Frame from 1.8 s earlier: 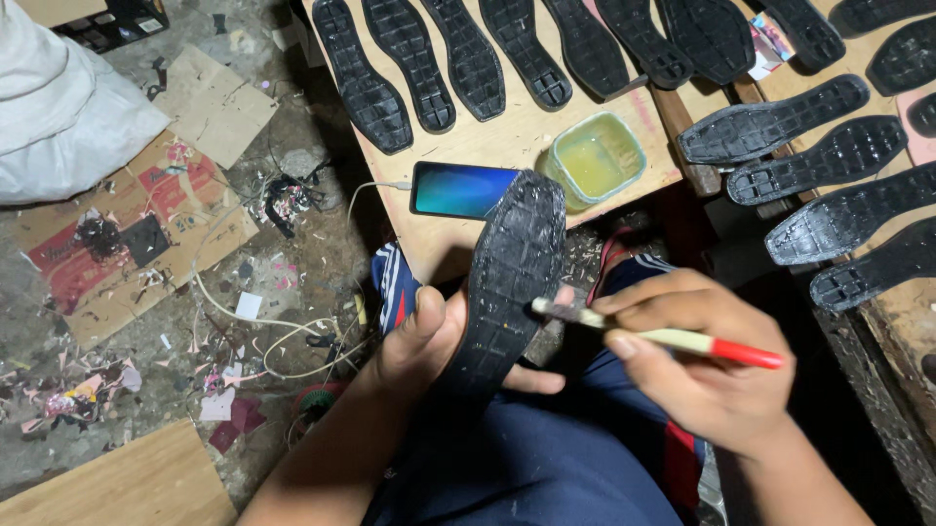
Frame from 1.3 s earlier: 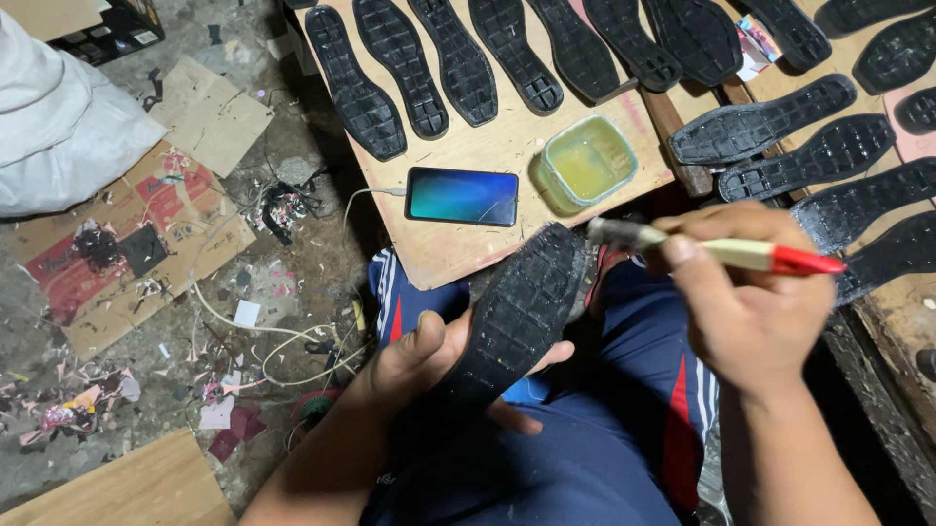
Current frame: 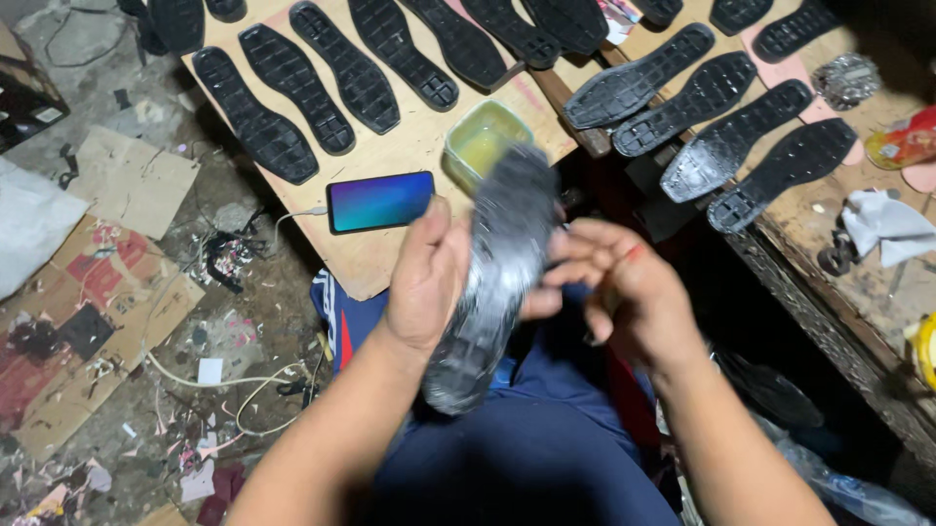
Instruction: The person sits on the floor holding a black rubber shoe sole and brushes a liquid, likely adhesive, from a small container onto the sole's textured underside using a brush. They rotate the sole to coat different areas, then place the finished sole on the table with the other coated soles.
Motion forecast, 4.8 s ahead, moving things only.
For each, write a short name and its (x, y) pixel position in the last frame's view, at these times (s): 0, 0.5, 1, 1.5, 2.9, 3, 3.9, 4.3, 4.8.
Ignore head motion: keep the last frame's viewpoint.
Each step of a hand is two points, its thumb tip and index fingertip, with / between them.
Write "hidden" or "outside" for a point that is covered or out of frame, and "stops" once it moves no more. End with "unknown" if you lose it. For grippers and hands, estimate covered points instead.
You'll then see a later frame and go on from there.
cream paintbrush with red tip: (622, 278) (657, 298) (669, 323) (696, 357) (830, 264) (830, 261) (672, 214) (527, 135) (517, 133)
black rubber shoe sole: (493, 278) (541, 343) (560, 316) (609, 326) (825, 217) (820, 215) (800, 232) stops
black rubber shoe sole: hidden hidden hidden hidden (400, 388) (400, 388) (396, 408) (410, 401) (415, 402)
left hand: (435, 202)/(537, 204) (441, 220)/(540, 249) (418, 225)/(469, 242) (453, 210)/(515, 224) (383, 299)/(422, 291) (379, 308)/(414, 296) (392, 438)/(374, 398) (416, 437)/(389, 381) (424, 436)/(395, 394)
right hand: (624, 256)/(576, 228) (697, 244)/(614, 245) (693, 265)/(627, 281) (735, 311)/(642, 323) (886, 169)/(841, 193) (872, 167)/(834, 191) (683, 201)/(656, 202) (503, 139)/(508, 124) (489, 134)/(498, 121)

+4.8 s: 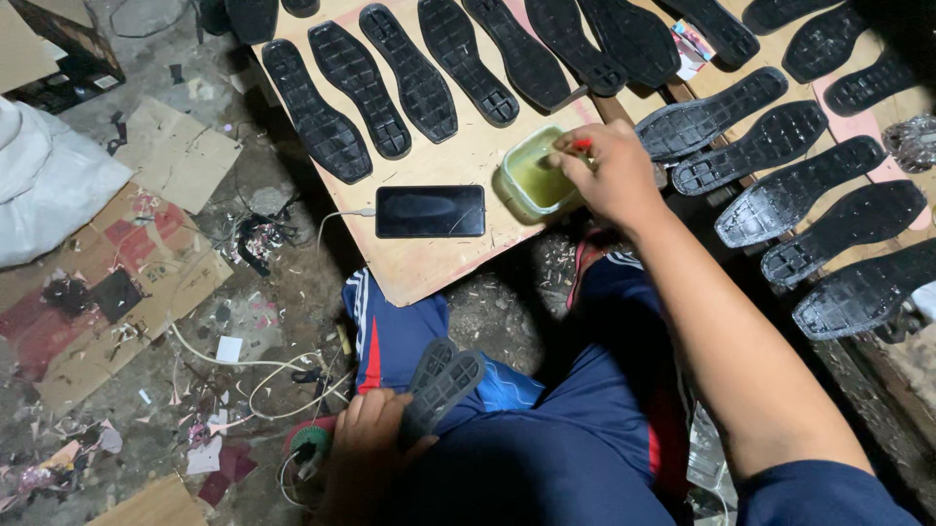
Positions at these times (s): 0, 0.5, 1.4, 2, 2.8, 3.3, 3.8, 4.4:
cream paintbrush with red tip: (566, 152) (624, 163) (609, 273) (597, 314) (651, 286) (618, 306) (649, 292) (627, 166)
black rubber shoe sole: (429, 406) (390, 402) (480, 347) (481, 351) (459, 356) (462, 344) (467, 355) (454, 347)
left hand: (432, 440)/(408, 395) (381, 395)/(392, 338) (479, 383)/(474, 257) (465, 391)/(476, 265) (422, 381)/(471, 268) (423, 380)/(479, 270) (423, 386)/(484, 270) (419, 359)/(473, 288)
right hand: (537, 151)/(548, 139) (610, 149)/(603, 153) (591, 280)/(596, 255) (570, 308)/(582, 285) (622, 288)/(630, 274) (589, 320)/(595, 301) (610, 292)/(615, 272) (614, 175)/(613, 159)

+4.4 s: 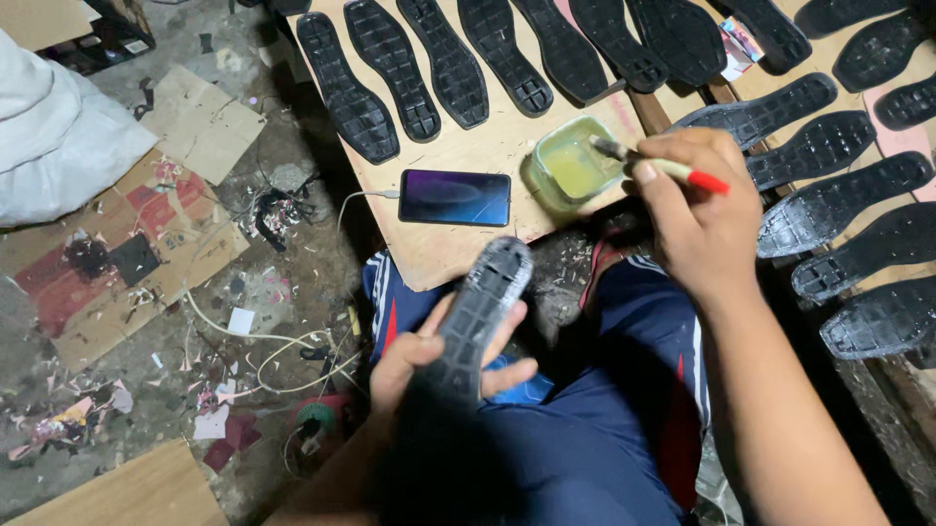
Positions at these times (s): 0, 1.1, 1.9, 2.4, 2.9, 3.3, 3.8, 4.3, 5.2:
cream paintbrush with red tip: (658, 165) (654, 215) (649, 285) (638, 322) (636, 350) (664, 328) (649, 347) (629, 382) (617, 399)
black rubber shoe sole: (468, 336) (449, 309) (483, 296) (499, 281) (505, 277) (513, 260) (513, 244) (523, 228) (532, 185)
left hand: (432, 345)/(489, 278) (394, 335)/(489, 246) (417, 343)/(508, 251) (436, 290)/(529, 214) (446, 294)/(530, 215) (452, 289)/(541, 219) (453, 262)/(544, 197) (462, 252)/(534, 169) (469, 221)/(541, 156)
right hand: (644, 174)/(644, 157) (643, 220)/(630, 207) (617, 293)/(622, 274) (622, 340)/(619, 317) (611, 356)/(614, 337) (630, 331)/(635, 310) (623, 359)/(623, 334) (606, 382)/(610, 360) (595, 399)/(595, 374)

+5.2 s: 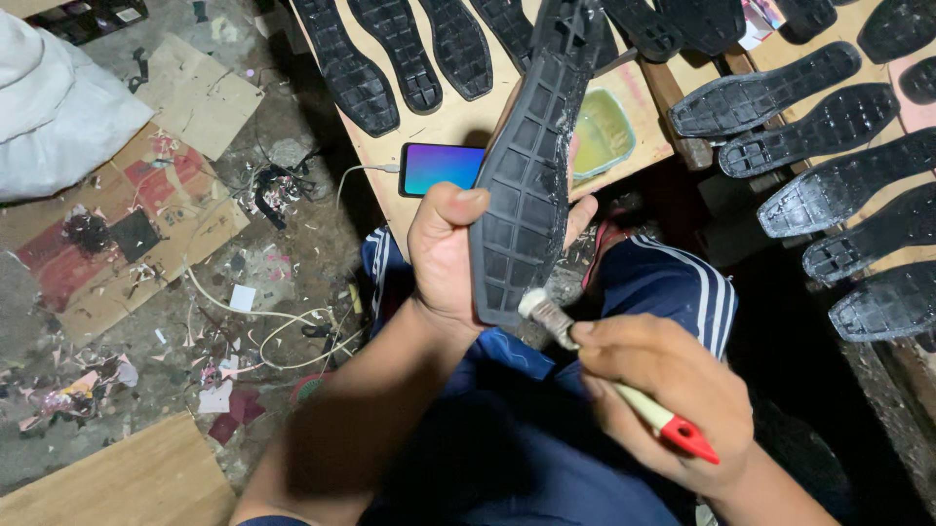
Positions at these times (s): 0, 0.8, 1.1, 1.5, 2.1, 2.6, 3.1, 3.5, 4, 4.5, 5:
cream paintbrush with red tip: (617, 380) (592, 381) (705, 188) (608, 129) (659, 158) (630, 251) (625, 325) (613, 300) (596, 375) (600, 389) (624, 393)
black rubber shoe sole: (535, 161) (545, 196) (511, 224) (461, 248) (464, 236) (523, 223) (521, 230) (536, 234) (542, 214) (541, 208) (530, 193)
left hand: (470, 197)/(545, 130) (490, 223)/(547, 131) (463, 248)/(510, 145) (412, 265)/(462, 180) (426, 237)/(460, 162) (477, 204)/(513, 153) (480, 202)/(517, 142) (498, 199)/(553, 154) (495, 175)/(546, 127) (483, 158)/(541, 125) (444, 148)/(527, 100)
right hand: (595, 379)/(596, 354) (575, 386)/(561, 341) (674, 202)/(680, 173) (592, 133)/(595, 117) (663, 139)/(653, 146) (609, 253)/(614, 234) (581, 323)/(590, 303) (580, 310)/(582, 286) (566, 374)/(568, 357) (573, 397)/(574, 386) (589, 389)/(593, 379)

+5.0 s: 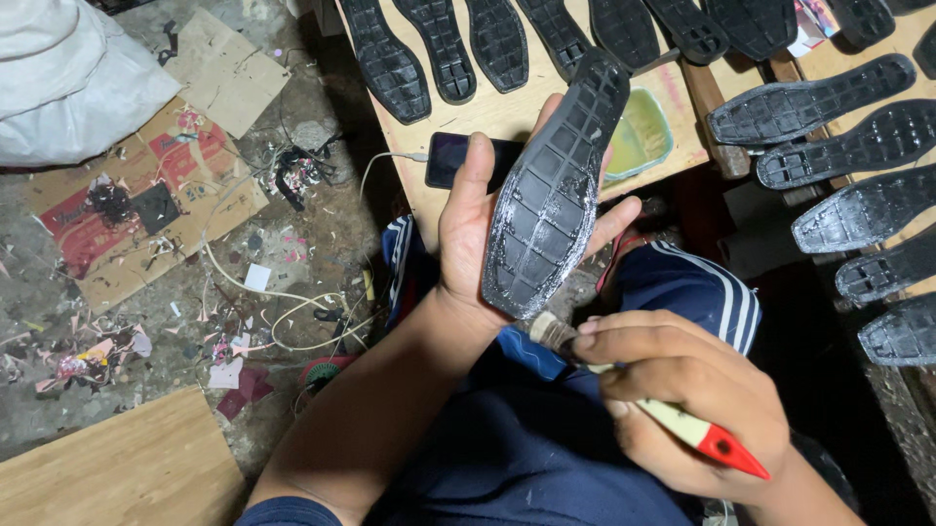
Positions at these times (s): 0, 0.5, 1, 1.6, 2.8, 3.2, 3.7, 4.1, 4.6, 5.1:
cream paintbrush with red tip: (643, 399) (674, 444) (649, 313) (697, 136) (661, 225) (643, 252) (612, 332) (596, 369) (680, 266) (628, 323)
black rubber shoe sole: (557, 190) (563, 182) (572, 239) (501, 251) (527, 269) (535, 259) (531, 245) (539, 252) (542, 275) (521, 272)
left hand: (475, 139)/(561, 95) (417, 150)/(557, 93) (473, 173)/(592, 155) (373, 215)/(503, 162) (450, 243)/(531, 178) (466, 253)/(528, 168) (456, 235)/(512, 161) (442, 218)/(532, 162) (444, 220)/(574, 192) (421, 209)/(551, 185)
right hand: (607, 393)/(613, 383) (616, 432)/(628, 412) (591, 316)/(613, 296) (672, 129)/(674, 125) (657, 224)/(653, 214) (626, 242)/(631, 237) (590, 329)/(598, 317) (572, 363)/(583, 344) (649, 270)/(669, 253) (596, 338)/(611, 315)

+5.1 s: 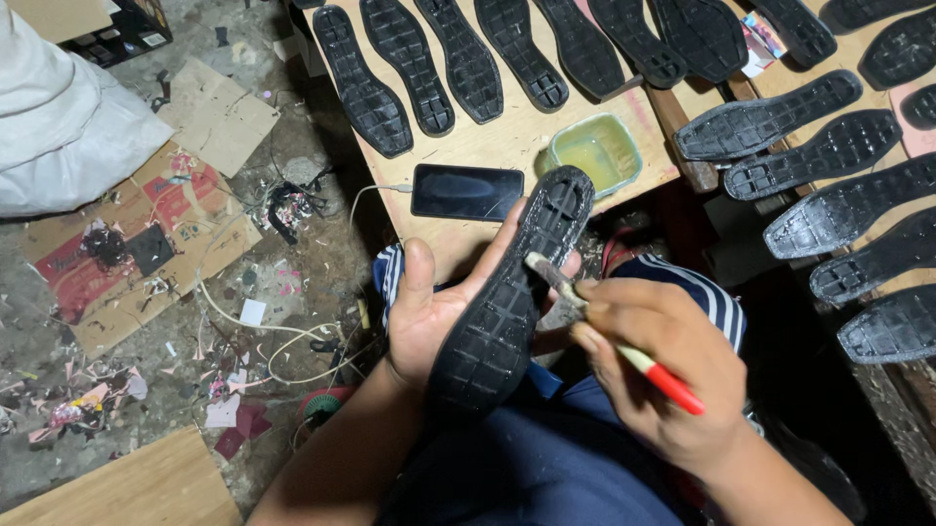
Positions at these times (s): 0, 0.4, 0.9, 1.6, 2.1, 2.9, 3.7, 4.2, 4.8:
cream paintbrush with red tip: (614, 336) (675, 253) (597, 332) (682, 268) (667, 275) (689, 330) (583, 344) (595, 336) (606, 316)
black rubber shoe sole: (509, 292) (508, 305) (498, 315) (480, 328) (477, 344) (463, 328) (490, 290) (524, 256) (544, 241)
left hand: (408, 237)/(533, 207) (408, 247)/(540, 222) (407, 264)/(529, 240) (386, 287)/(519, 248) (376, 289)/(527, 259) (355, 302)/(509, 251) (419, 234)/(524, 226) (439, 206)/(563, 209) (460, 184)/(583, 195)
right hand: (585, 353)/(597, 329) (633, 254)/(645, 241) (576, 331)/(588, 314) (660, 255)/(674, 249) (647, 288)/(662, 273) (645, 325)/(666, 305) (555, 347)/(558, 325) (566, 333)/(573, 306) (579, 323)/(587, 298)

